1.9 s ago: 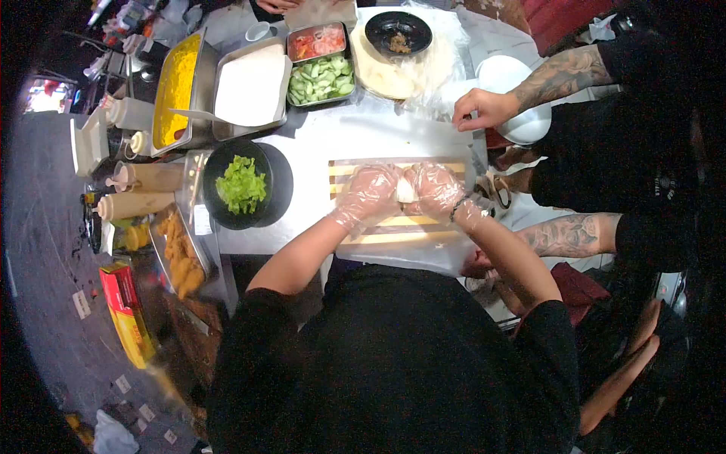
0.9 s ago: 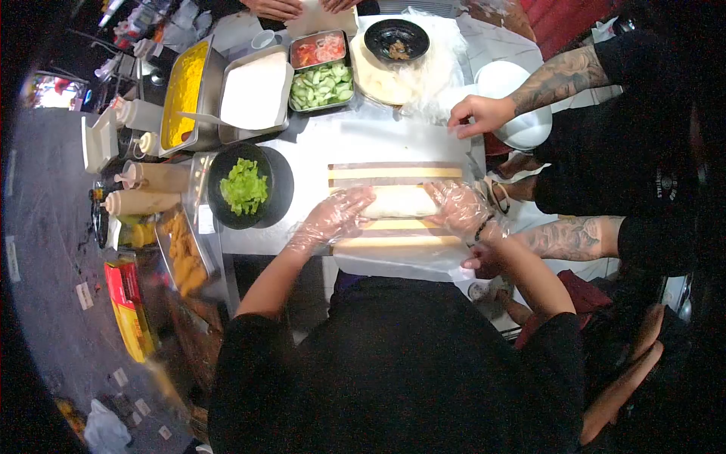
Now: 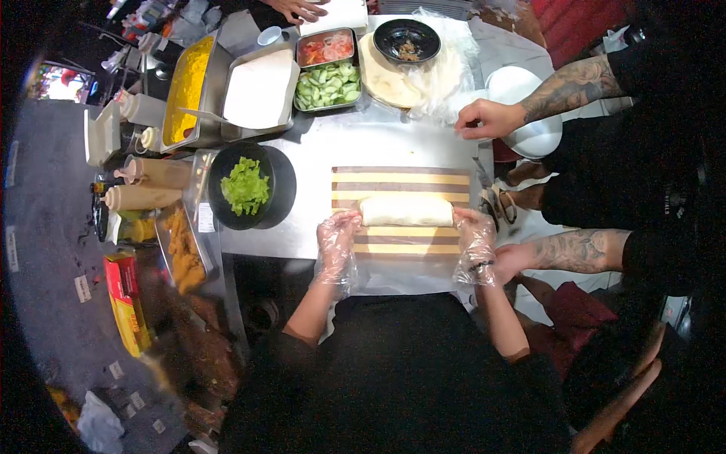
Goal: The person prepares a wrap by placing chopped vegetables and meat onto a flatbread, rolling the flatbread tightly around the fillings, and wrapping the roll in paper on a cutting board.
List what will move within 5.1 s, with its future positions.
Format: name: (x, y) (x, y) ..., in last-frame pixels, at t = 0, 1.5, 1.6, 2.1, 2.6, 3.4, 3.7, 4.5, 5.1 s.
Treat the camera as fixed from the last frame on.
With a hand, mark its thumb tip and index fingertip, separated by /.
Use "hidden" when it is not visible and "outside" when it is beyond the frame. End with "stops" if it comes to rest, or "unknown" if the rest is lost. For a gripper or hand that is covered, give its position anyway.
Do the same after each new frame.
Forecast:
translucent wrapping paper sheet: (405, 210) (406, 207) (406, 207) (408, 207) (404, 206) (402, 195) (403, 193) (407, 190) (409, 190)
left hand: (358, 216)/(355, 211) (381, 220)/(363, 184) (383, 217)/(375, 184) (378, 207)/(386, 187) (376, 214)/(383, 184) (358, 243)/(353, 223) (399, 243)/(404, 221) (399, 218)/(407, 187) (394, 216)/(402, 189)
right hand: (452, 214)/(455, 208) (447, 217)/(457, 193) (448, 217)/(459, 192) (438, 212)/(442, 188) (429, 217)/(422, 185) (433, 191)/(433, 177) (427, 178)/(425, 170) (426, 223)/(422, 192) (421, 215)/(417, 192)

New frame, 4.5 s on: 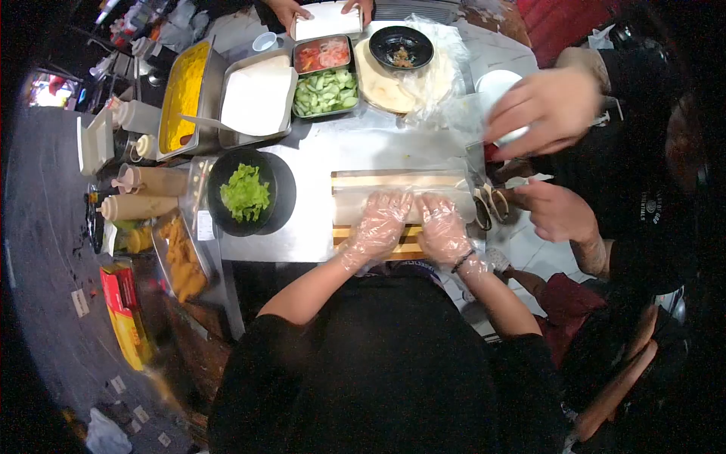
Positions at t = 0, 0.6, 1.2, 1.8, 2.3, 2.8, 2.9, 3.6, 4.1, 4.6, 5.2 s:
left hand: (399, 220)/(406, 190) (393, 218)/(400, 192) (396, 214)/(403, 189) (398, 219)/(406, 185) (392, 222)/(398, 185) (389, 228)/(377, 184) (365, 224)/(335, 191) (341, 240)/(340, 225) (343, 258)/(339, 253) (353, 259)/(353, 252) (372, 265)/(379, 252)
right hand: (424, 223)/(420, 194) (419, 216)/(414, 194) (453, 243)/(469, 221) (456, 257)/(472, 228) (391, 251)/(412, 200) (423, 265)/(435, 236) (434, 273)/(444, 247) (463, 231)/(464, 210) (449, 251)/(446, 235) (422, 266)/(409, 256) (366, 202)/(362, 189)

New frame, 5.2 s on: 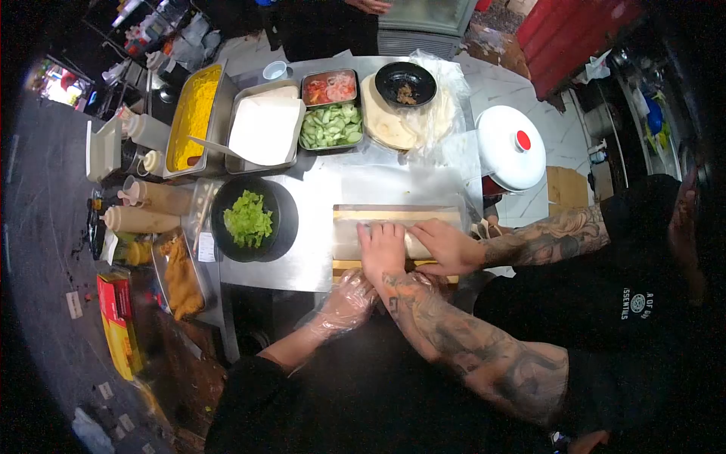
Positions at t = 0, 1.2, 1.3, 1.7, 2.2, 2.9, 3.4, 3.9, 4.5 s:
left hand: (370, 296)/(378, 283) (371, 298)/(382, 285) (367, 299)/(378, 287) (337, 301)/(348, 290) (339, 297)/(347, 287) (341, 291)/(347, 284) (396, 266)/(397, 240) (390, 251)/(392, 233) (382, 245)/(384, 235)
right hand: (366, 235)/(362, 222) (377, 243)/(359, 238) (373, 243)/(356, 240) (375, 238)/(363, 239) (369, 240)/(362, 238) (354, 238)/(343, 235) (409, 264)/(412, 229) (402, 254)/(403, 228) (408, 255)/(412, 233)

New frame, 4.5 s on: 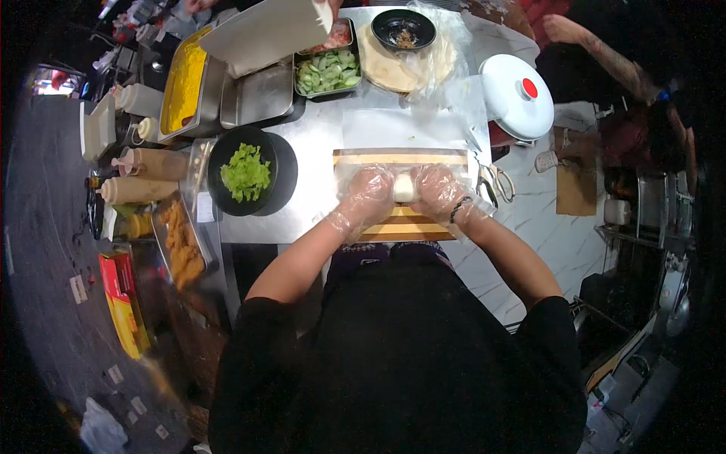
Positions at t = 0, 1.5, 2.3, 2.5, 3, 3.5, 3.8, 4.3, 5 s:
rolled flatbread wrap: (403, 187) (402, 186) (402, 184) (403, 183) (398, 190) (399, 194) (401, 195) (395, 200) (404, 193)
left hand: (386, 190)/(388, 179) (385, 200)/(387, 186) (377, 195)/(380, 184) (376, 193)/(378, 185) (336, 201)/(314, 171) (340, 203)/(340, 208) (355, 195)/(355, 195) (379, 203)/(376, 172) (404, 203)/(399, 174)
right hand: (414, 201)/(418, 178) (418, 196)/(415, 181) (424, 195)/(425, 181) (425, 195)/(428, 181) (411, 208)/(416, 177) (387, 209)/(390, 174) (373, 210)/(374, 174) (384, 204)/(377, 179) (404, 202)/(408, 170)

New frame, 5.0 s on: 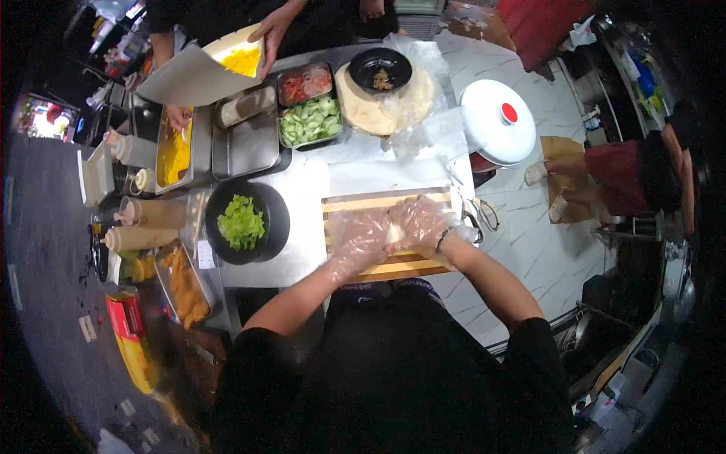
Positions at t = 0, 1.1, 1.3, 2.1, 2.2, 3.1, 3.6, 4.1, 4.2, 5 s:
rolled flatbread wrap: (391, 232) (399, 234) (400, 232) (395, 233) (395, 234) (391, 235) (391, 231) (393, 230) (393, 230) (394, 251)
translucent wrapping paper sheet: (388, 210) (395, 212) (395, 210) (388, 211) (387, 212) (386, 215) (385, 209) (387, 208) (388, 208) (390, 226)
left hand: (390, 245)/(384, 217) (407, 241)/(418, 215) (413, 242)/(422, 216) (417, 239)/(423, 216) (415, 240)/(422, 217) (346, 246)/(358, 245) (348, 212)/(347, 214) (365, 219)/(356, 200) (377, 225)/(363, 200) (382, 261)/(383, 239)
right hand: (390, 245)/(392, 213) (445, 221)/(447, 213) (446, 222)/(449, 213) (420, 238)/(437, 211) (416, 247)/(433, 210) (411, 248)/(405, 217) (411, 245)/(406, 219) (411, 245)/(407, 219) (410, 245)/(408, 218) (408, 267)/(400, 236)

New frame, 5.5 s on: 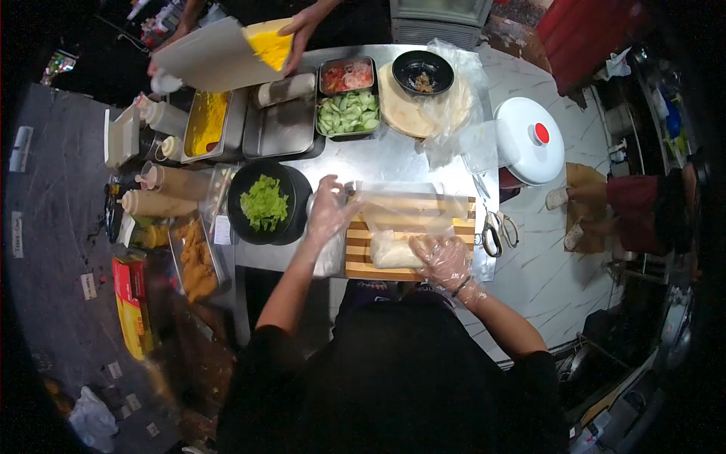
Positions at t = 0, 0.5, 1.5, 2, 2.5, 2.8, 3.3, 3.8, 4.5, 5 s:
translucent wrapping paper sheet: (406, 224) (413, 223) (414, 225) (417, 226) (417, 227) (418, 225) (418, 225) (419, 224) (419, 225) (417, 236)
left hand: (364, 201)/(338, 178) (384, 193)/(380, 178) (408, 268)/(396, 225) (408, 265)/(408, 228) (408, 258)/(409, 232) (407, 256)/(407, 234) (407, 259)/(408, 232) (403, 253)/(407, 234) (402, 251)/(400, 234) (438, 228)/(450, 215)
right hand: (419, 269)/(414, 238) (419, 268)/(413, 237) (419, 268)/(412, 237) (419, 267)/(413, 234) (419, 267)/(418, 234) (416, 258)/(434, 216) (436, 216)/(438, 201) (427, 264)/(429, 232) (427, 257)/(435, 233) (429, 260)/(437, 233)

